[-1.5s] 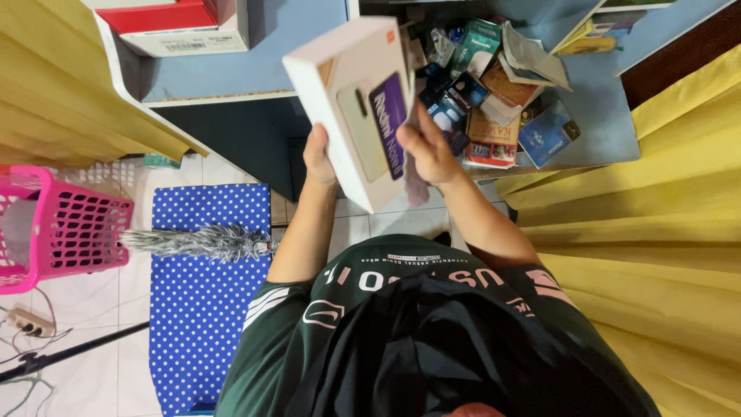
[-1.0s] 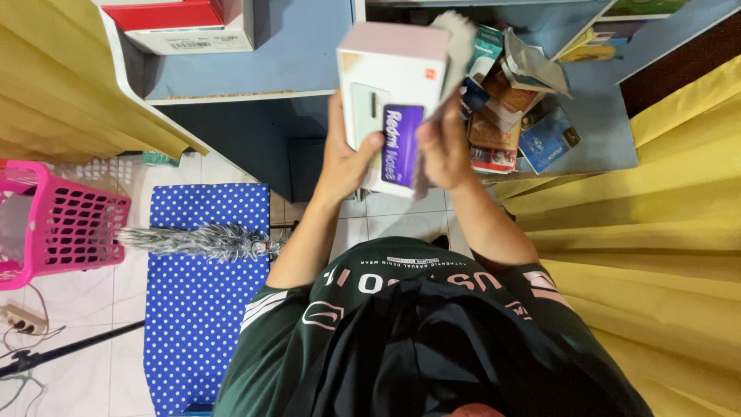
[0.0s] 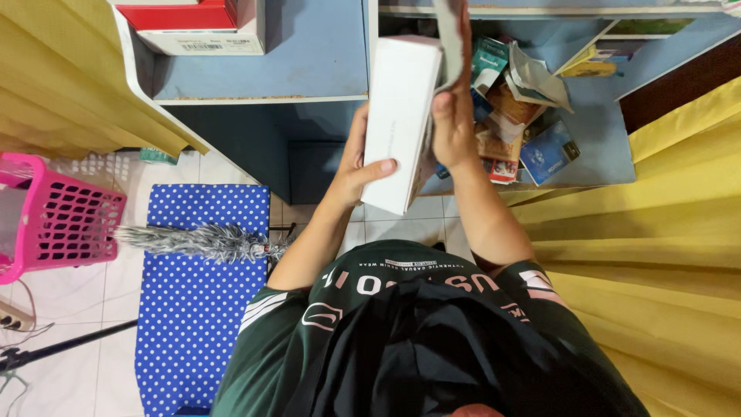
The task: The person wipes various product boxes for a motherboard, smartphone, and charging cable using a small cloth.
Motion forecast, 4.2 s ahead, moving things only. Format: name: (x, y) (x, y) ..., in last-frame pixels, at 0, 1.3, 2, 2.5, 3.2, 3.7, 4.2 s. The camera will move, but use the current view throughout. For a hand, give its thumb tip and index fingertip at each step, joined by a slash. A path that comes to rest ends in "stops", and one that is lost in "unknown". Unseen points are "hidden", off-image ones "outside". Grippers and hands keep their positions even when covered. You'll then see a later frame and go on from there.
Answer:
white Redmi Note 8 phone box: (401, 122) (394, 102) (325, 84) (339, 88) (416, 142) (361, 104) (324, 104)
small mauve-grey cloth: (447, 52) (422, 104) (401, 94) (411, 95) (458, 108) (412, 80) (395, 120)
left hand: (392, 164)/(386, 101) (389, 145)/(341, 80) (328, 111)/(303, 94) (356, 121)/(325, 96) (410, 180)/(387, 110) (353, 136)/(314, 78) (291, 135)/(322, 97)
right hand: (448, 105)/(455, 25) (422, 147)/(428, 82) (376, 143)/(395, 105) (402, 139)/(416, 100) (438, 82)/(416, 61) (414, 121)/(392, 82) (407, 144)/(378, 122)

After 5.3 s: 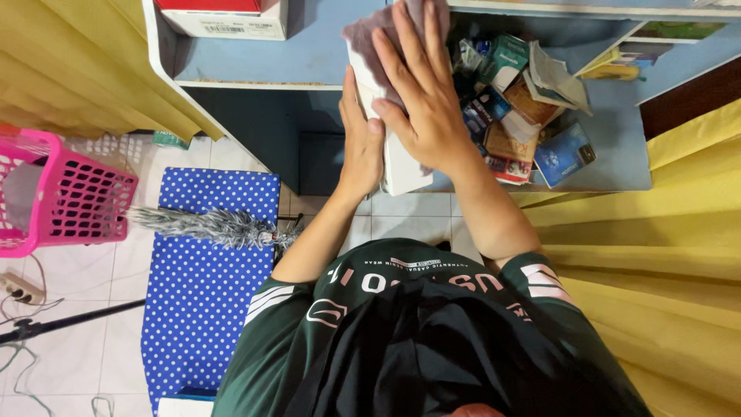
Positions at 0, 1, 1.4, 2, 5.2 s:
white Redmi Note 8 phone box: (391, 110) (341, 85) (389, 126) (410, 153) outside
small mauve-grey cloth: (388, 46) (408, 127) (429, 88) (421, 68) (314, 14)
left hand: (374, 120)/(349, 73) (311, 100)/(353, 73) (376, 141)/(402, 120) (398, 158)/(419, 116) (259, 6)/outside
right hand: (373, 105)/(378, 39) (394, 191)/(397, 154) (431, 127)/(432, 61) (446, 88)/(433, 58) outside

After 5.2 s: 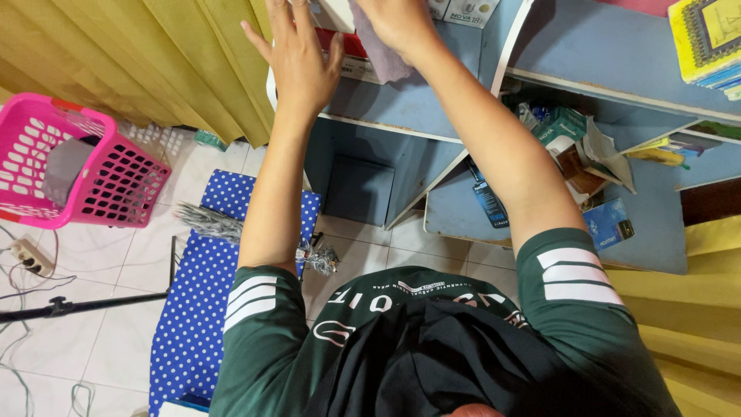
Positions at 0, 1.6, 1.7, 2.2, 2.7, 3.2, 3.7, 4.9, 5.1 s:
small mauve-grey cloth: (382, 49) hidden (381, 68) (435, 119) (439, 244) (428, 289) (395, 296) (361, 287) (343, 288)
blue and white Anker cable box: (184, 410) (184, 410) (184, 410) (184, 410) (184, 410) (184, 410) (184, 410) (235, 370) (246, 374)
left hand: (337, 35)/outside outside/(272, 12) outside/(276, 7) (376, 138)/(350, 91) (400, 253)/(381, 213) (383, 314)/(357, 284) (315, 335)/(274, 327) (264, 333)/(246, 321) (270, 318)/(281, 286)

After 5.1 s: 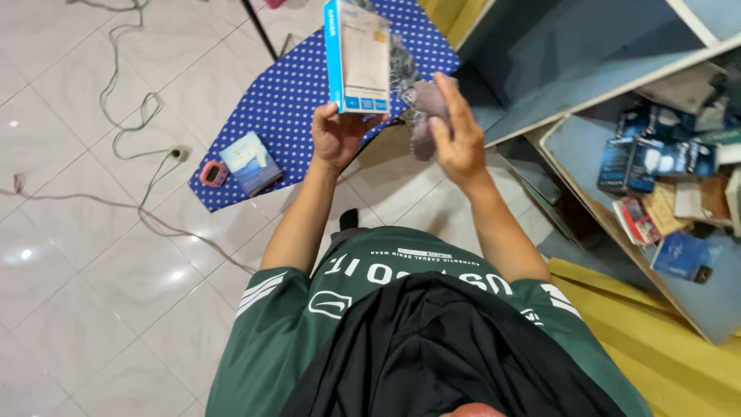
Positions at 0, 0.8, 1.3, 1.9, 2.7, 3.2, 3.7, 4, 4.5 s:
small mauve-grey cloth: (428, 116) (503, 100) (555, 139) (672, 162) (725, 128) outside (620, 179) (605, 173) (675, 109)
blue and white Anker cable box: (358, 58) (524, 89) (577, 106) (611, 167) (656, 140) (683, 127) (700, 111) (686, 111) (659, 91)
left hand: (333, 106)/(357, 86) (459, 125)/(503, 103) (506, 146)/(540, 125) (549, 192)/(593, 166) (583, 191)/(645, 125) (580, 185)/(663, 120) (612, 163)/(665, 57) (616, 144)/(642, 89) (564, 156)/(609, 82)
right hand: (435, 122)/(442, 84) (493, 120)/(522, 73) (532, 165)/(589, 113) (701, 162)/(711, 138) (704, 136)/outside (734, 134)/outside (692, 142)/(722, 114) (695, 135)/(713, 109) (603, 149)/(632, 100)

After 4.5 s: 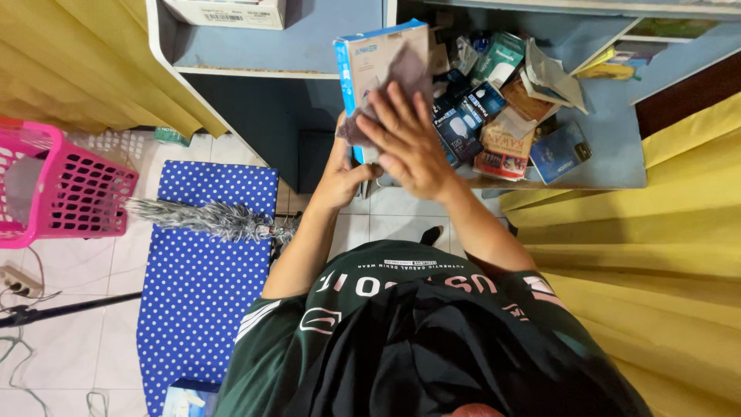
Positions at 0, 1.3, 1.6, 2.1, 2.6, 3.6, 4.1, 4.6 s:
small mauve-grey cloth: (391, 98) (393, 106) (410, 142) (431, 98) (413, 80) (407, 80) (410, 137) (428, 73)
blue and white Anker cable box: (383, 90) (370, 77) (373, 76) (350, 78) (387, 111) (381, 89) (367, 95) (386, 110)
left hand: (375, 171)/(355, 107) (389, 156)/(366, 88) (372, 149)/(340, 81) (354, 122)/(313, 79) (374, 137)/(359, 91) (377, 141)/(346, 97) (362, 130)/(332, 95) (377, 143)/(356, 108)
right hand: (382, 152)/(363, 115) (382, 145)/(389, 83) (397, 123)/(404, 87) (433, 106)/(437, 78) (386, 106)/(395, 55) (372, 125)/(369, 84) (407, 113)/(419, 81) (408, 122)/(396, 83)

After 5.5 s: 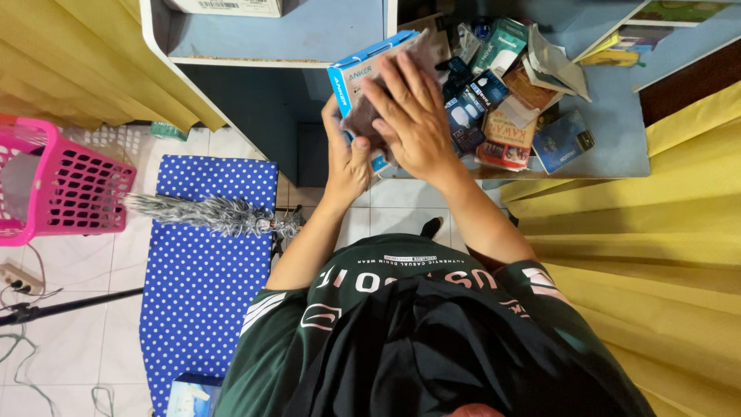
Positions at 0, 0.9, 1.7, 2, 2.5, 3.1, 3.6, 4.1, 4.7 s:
small mauve-grey cloth: (394, 93) (394, 115) (379, 123) (425, 99) (444, 97) (398, 110) (411, 101) (390, 120) (389, 118)
blue and white Anker cable box: (380, 98) (345, 82) (363, 76) (372, 92) (398, 127) (373, 113) (387, 126) (387, 117) (388, 117)
left hand: (358, 139)/(343, 92) (335, 106)/(320, 85) (349, 106)/(360, 88) (363, 114)/(359, 91) (386, 133)/(377, 100) (355, 146)/(368, 103) (373, 151)/(385, 109) (376, 144)/(381, 95) (383, 150)/(382, 93)
right hand: (376, 124)/(367, 87) (405, 105)/(409, 62) (380, 152)/(402, 101) (427, 115)/(447, 68) (461, 92)/(441, 44) (396, 131)/(394, 98) (410, 111)/(421, 53) (405, 142)/(407, 74) (410, 143)/(413, 72)

